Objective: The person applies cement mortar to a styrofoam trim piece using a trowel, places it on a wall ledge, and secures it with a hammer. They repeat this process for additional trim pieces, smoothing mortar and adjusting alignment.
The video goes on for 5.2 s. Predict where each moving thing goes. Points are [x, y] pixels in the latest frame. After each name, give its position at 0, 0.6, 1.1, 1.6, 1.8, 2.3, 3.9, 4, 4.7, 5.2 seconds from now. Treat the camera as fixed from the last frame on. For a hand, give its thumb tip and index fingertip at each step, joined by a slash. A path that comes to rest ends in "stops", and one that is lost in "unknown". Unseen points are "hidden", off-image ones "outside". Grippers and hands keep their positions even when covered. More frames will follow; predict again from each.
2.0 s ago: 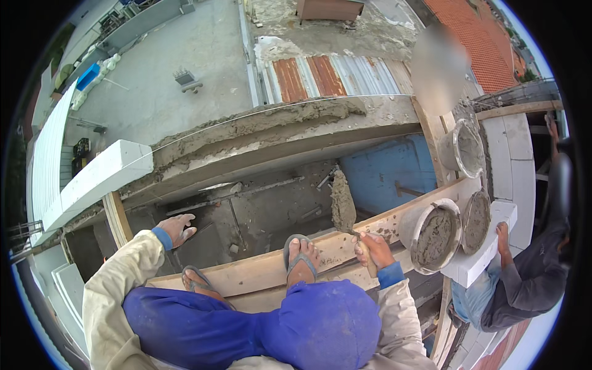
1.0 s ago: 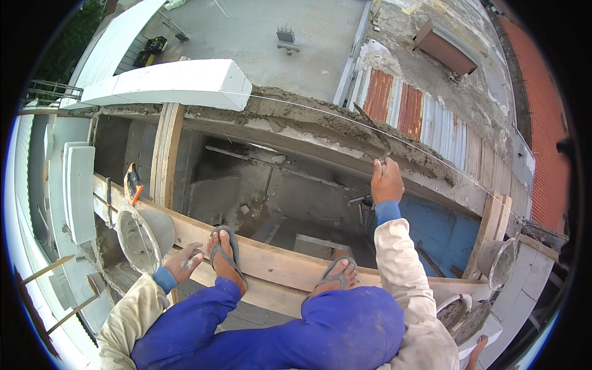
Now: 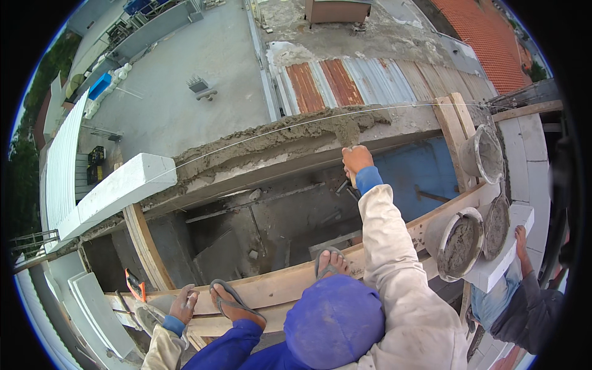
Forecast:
metal trowel with wooden handle: [349, 137] [407, 136] [382, 137] [365, 108] [297, 114] [200, 177] [418, 234] [433, 240] [437, 261] [444, 255]
left hand: [195, 295]/[192, 287] [193, 293]/[190, 287] [186, 294]/[185, 291] [191, 303]/[193, 300] [194, 303]/[196, 300] [191, 307]/[192, 301] [196, 254]/[197, 251] [201, 249]/[202, 246] [243, 192]/[247, 191] [214, 231]/[219, 229]
right hand: [345, 149]/[345, 160] [388, 149]/[388, 155] [377, 148]/[379, 156] [377, 115]/[379, 117] [310, 117]/[313, 120] [214, 184]/[218, 182] [408, 252]/[393, 255] [426, 262]/[411, 264] [428, 276]/[414, 276] [417, 261]/[425, 265]

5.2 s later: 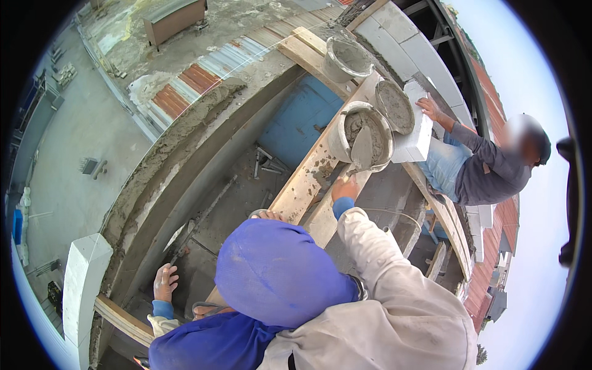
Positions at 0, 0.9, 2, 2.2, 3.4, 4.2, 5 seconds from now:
metal trowel with wooden handle: [361, 155] [401, 170] [382, 149] [374, 152] hidden [252, 195] outside
left hand: [164, 268]/[168, 264] [159, 281]/[167, 276] [137, 298]/[143, 290] [139, 276]/[147, 268] [193, 367]/[164, 366] outside outside
right hand: [340, 176]/[352, 175] [409, 192]/[414, 190] [397, 158]/[389, 165] [385, 162]/[374, 166] [288, 192]/[299, 185] [309, 216]/[337, 196] outside

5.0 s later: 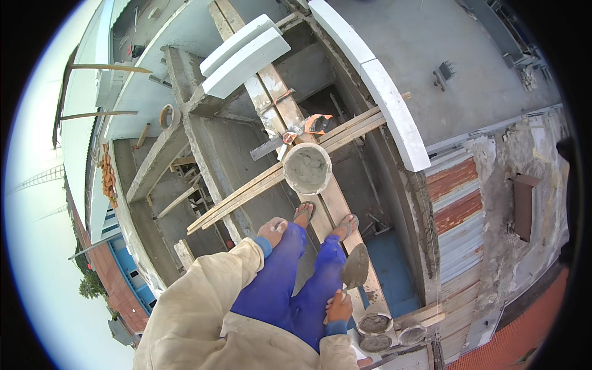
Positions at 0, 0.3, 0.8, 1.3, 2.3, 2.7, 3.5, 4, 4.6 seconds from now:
metal trowel with wooden handle: [354, 273] [360, 255] [354, 220] [301, 214] [305, 222] [385, 290] [417, 264] [422, 251] [368, 228]
white rectangular foam block: [248, 64] [248, 64] [248, 64] [251, 62] [251, 74] [246, 95] [329, 249] [342, 260] [317, 244]
left hand: [284, 225]/[283, 225] [234, 222]/[234, 220] [231, 150]/[226, 145] [243, 80]/[237, 64] [228, 93]/[223, 69] [218, 132]/[206, 92] [281, 261]/[289, 220] [307, 256]/[304, 227] [301, 239]/[298, 220]
right hand: [338, 290]/[334, 298] [342, 272]/[335, 276] [337, 230]/[328, 233] [287, 220]/[279, 227] [290, 228]/[279, 232] [367, 308]/[363, 313] [407, 279]/[397, 269] [403, 284]/[403, 270] [337, 267]/[352, 260]

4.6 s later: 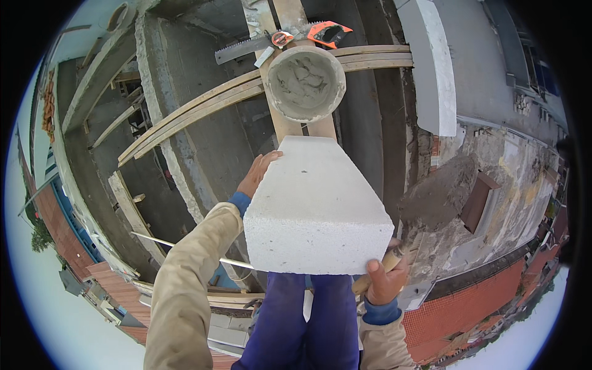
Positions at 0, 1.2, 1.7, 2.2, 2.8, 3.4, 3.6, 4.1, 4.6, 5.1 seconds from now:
metal trowel with wooden handle: [427, 205] [312, 98] [338, 104] [417, 194] [383, 199] [377, 249] [427, 194] [407, 208] [436, 220] [350, 175]
white rectangular foam block: [316, 205] [283, 198] [284, 202] [321, 180] [365, 164] [375, 157] [371, 159] [363, 186] [392, 187] [390, 181]
left hand: [283, 190]/[282, 158] [270, 246]/[244, 212] [283, 254]/[251, 194] [300, 202]/[267, 121] [330, 192]/[297, 107] [335, 185]/[298, 100] [329, 189]/[291, 102] [312, 204]/[273, 118] [327, 204]/[288, 121] [243, 210]/[217, 144]
right hand: [372, 263]/[381, 246] [320, 107]/[326, 115] [359, 121]/[357, 139] [422, 260]/[428, 252] [386, 265]/[400, 261] [395, 288]/[405, 279] [416, 256]/[426, 251] [404, 272]/[415, 264] [423, 280]/[429, 265] [347, 196]/[338, 199]

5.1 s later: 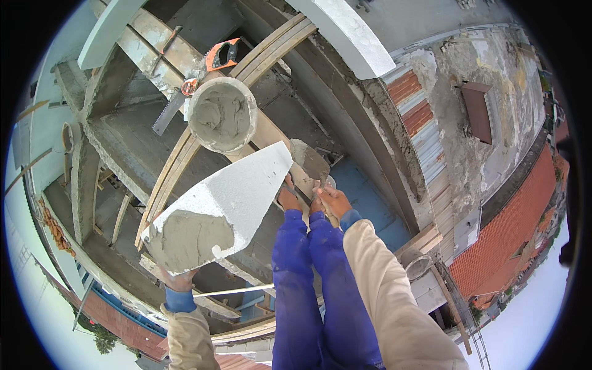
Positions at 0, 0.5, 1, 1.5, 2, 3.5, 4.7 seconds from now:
metal trowel with wooden handle: [313, 166] [296, 171] [315, 170] [225, 121] [234, 118] [283, 224] [287, 245]
white rectangular foam block: [220, 211] [209, 211] [226, 222] [245, 230] [238, 229] [227, 220] [229, 223]
left hand: [203, 257]/[164, 218] [187, 256]/[154, 234] [181, 259]/[164, 243] [198, 271]/[204, 254] [187, 266]/[193, 251] [221, 259]/[179, 235] [225, 263]/[187, 235]
right hand: [318, 188]/[315, 194] [296, 188]/[303, 186] [317, 194]/[325, 191] [242, 128]/[246, 127] [258, 132]/[267, 130] [293, 267]/[309, 268] [306, 283]/[316, 278]

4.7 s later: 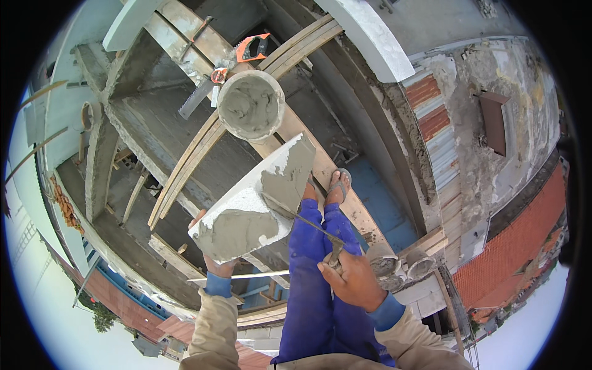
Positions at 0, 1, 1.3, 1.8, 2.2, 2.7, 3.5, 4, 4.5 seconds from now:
metal trowel with wooden handle: [310, 224] [299, 241] [328, 154] [309, 178] [303, 208] [309, 136] [264, 103] stops
white rectangular foam block: [253, 203] [251, 198] [252, 198] [251, 200] [250, 198] [252, 201] [291, 214] [273, 194] [261, 178]
left hand: [246, 241]/[212, 212] [238, 242]/[211, 213] [225, 238]/[199, 216] [220, 235]/[191, 219] [231, 238]/[210, 213] [223, 232]/[207, 213] [249, 245]/[242, 230] [304, 246]/[244, 237] [282, 217]/[234, 221]
right hand: [322, 261]/[331, 259] [306, 261]/[315, 255] [329, 174]/[337, 174] [314, 213]/[322, 210] [301, 258]/[308, 253] [326, 169]/[336, 164] [300, 238]/[303, 227] [282, 225]/[302, 208] [259, 213]/[296, 195]

